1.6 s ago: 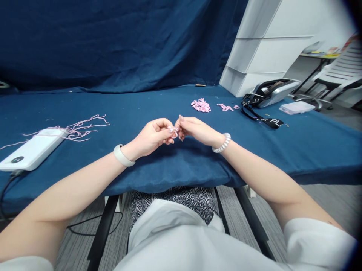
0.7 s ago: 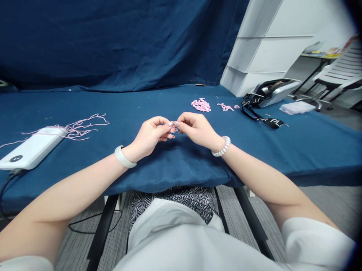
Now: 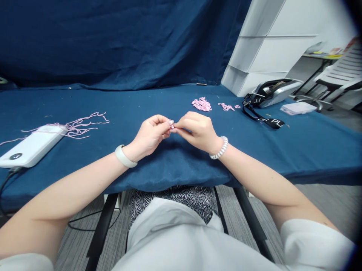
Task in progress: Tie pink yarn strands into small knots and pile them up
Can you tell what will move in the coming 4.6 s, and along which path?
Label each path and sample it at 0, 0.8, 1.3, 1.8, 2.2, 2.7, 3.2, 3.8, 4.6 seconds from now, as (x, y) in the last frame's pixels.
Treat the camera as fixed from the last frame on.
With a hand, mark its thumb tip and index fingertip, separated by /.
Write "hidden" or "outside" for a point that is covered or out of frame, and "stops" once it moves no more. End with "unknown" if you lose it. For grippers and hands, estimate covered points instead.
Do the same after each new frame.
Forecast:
pink yarn strand: (173, 126) (176, 142) (174, 144) (172, 147) (172, 148) (171, 144) (172, 138) (175, 125) (175, 125)
left hand: (176, 122)/(169, 125) (179, 141)/(175, 140) (178, 145)/(175, 144) (177, 145)/(174, 146) (176, 146)/(174, 147) (171, 140)/(170, 137) (173, 128)/(167, 128) (175, 127)/(176, 127) (175, 129)/(176, 127)
right hand: (173, 129)/(176, 132) (176, 144)/(175, 142) (174, 145)/(176, 146) (173, 147)/(175, 147) (172, 149)/(174, 149) (172, 146)/(173, 146) (174, 138)/(178, 141) (173, 125)/(179, 127) (173, 127)/(178, 129)

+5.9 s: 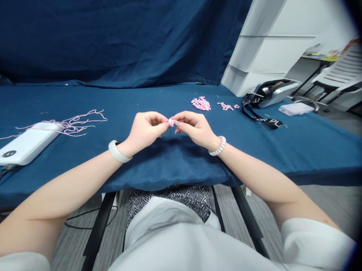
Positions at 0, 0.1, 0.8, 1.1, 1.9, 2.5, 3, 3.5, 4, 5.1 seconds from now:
pink yarn strand: (171, 123) (171, 122) (174, 120) (174, 119) (174, 120) (173, 119) (172, 120) (172, 122) (172, 124) (205, 104)
left hand: (174, 124)/(169, 128) (174, 124)/(169, 127) (172, 123)/(169, 126) (170, 122)/(167, 123) (169, 121)/(167, 119) (173, 117)/(168, 122) (172, 115)/(166, 124) (174, 117)/(168, 127) (174, 120)/(167, 130) (170, 122)/(171, 129)
right hand: (173, 124)/(171, 123) (174, 124)/(170, 123) (176, 115)/(178, 123) (177, 112)/(180, 121) (174, 117)/(177, 126) (176, 113)/(179, 126) (170, 128)/(172, 121) (170, 126)/(171, 125) (170, 124)/(175, 132) (206, 103)/(206, 106)

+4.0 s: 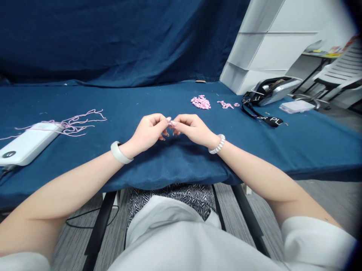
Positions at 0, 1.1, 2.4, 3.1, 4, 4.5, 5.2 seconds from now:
pink yarn strand: (171, 123) (205, 102) hidden hidden hidden hidden hidden
long pink yarn strand: hidden hidden (97, 111) (125, 127) (131, 131) (178, 112) (168, 109)
left hand: (174, 119)/(167, 129) (170, 121)/(171, 128) (101, 113)/(97, 113) (169, 120)/(160, 115) (166, 116)/(162, 111) (174, 124)/(173, 127) (142, 88)/(147, 110)
right hand: (169, 123)/(174, 131) (206, 101)/(206, 105) (201, 105)/(204, 97) (157, 121)/(151, 124) (160, 122)/(164, 131) (190, 83)/(194, 103) (194, 93)/(198, 105)

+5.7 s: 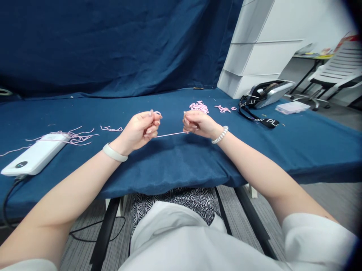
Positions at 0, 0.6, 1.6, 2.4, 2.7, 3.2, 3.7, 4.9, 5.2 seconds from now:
long pink yarn strand: (170, 135) (172, 136) (174, 132) (176, 128) (176, 130) (171, 127) (172, 136) (165, 138) (165, 137)
left hand: (159, 111)/(158, 120) (169, 138)/(170, 141) (173, 139)/(169, 146) (172, 137)/(174, 139) (162, 124)/(164, 121) (153, 114)/(152, 110) (159, 119)/(158, 118) (170, 124)/(167, 123) (169, 124)/(169, 123)
right hand: (183, 117)/(190, 125) (173, 132)/(179, 136) (174, 128)/(175, 129) (176, 126)/(179, 127) (186, 113)/(188, 121) (188, 113)/(188, 112) (185, 111)/(183, 104) (167, 124)/(172, 128) (167, 126)/(173, 130)

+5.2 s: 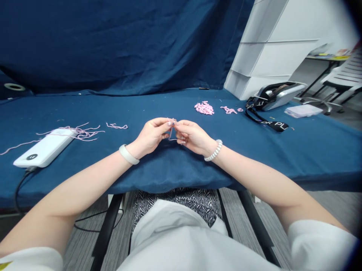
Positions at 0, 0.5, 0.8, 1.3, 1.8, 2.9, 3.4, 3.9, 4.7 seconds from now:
long pink yarn strand: (170, 136) (171, 138) (171, 139) (171, 142) (171, 142) (163, 125) (166, 128) (166, 133) (169, 138)
left hand: (174, 123)/(174, 122) (176, 127)/(176, 126) (177, 127)/(175, 127) (177, 126)/(171, 129) (175, 120)/(169, 125) (153, 111)/(153, 113) (154, 111)/(152, 112) (166, 113)/(160, 118) (180, 130)/(172, 134)
right hand: (172, 125)/(178, 129) (171, 126)/(181, 132) (170, 127)/(180, 134) (170, 124)/(172, 133) (175, 119)/(173, 128) (169, 137)/(170, 141) (171, 132)/(170, 137) (175, 132)/(178, 136) (176, 131)/(179, 134)

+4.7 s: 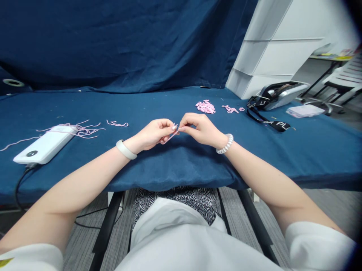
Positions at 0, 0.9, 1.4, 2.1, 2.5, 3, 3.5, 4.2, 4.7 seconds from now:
long pink yarn strand: (171, 136) (171, 140) (175, 132) (175, 132) (173, 136) (175, 137) (179, 130) (182, 123) (180, 130)
left hand: (182, 128)/(174, 132) (180, 133)/(172, 136) (182, 133)/(173, 137) (184, 132)/(177, 136) (182, 129)/(177, 134) (178, 143)/(179, 143) (183, 138)/(182, 138) (179, 131)/(176, 134) (183, 142)/(182, 145)
right hand: (178, 129)/(181, 132) (177, 128)/(179, 132) (178, 125)/(180, 130) (176, 132)/(171, 132) (177, 127)/(178, 129) (174, 129)/(175, 132) (180, 120)/(182, 124) (186, 110)/(188, 116) (176, 123)/(179, 127)

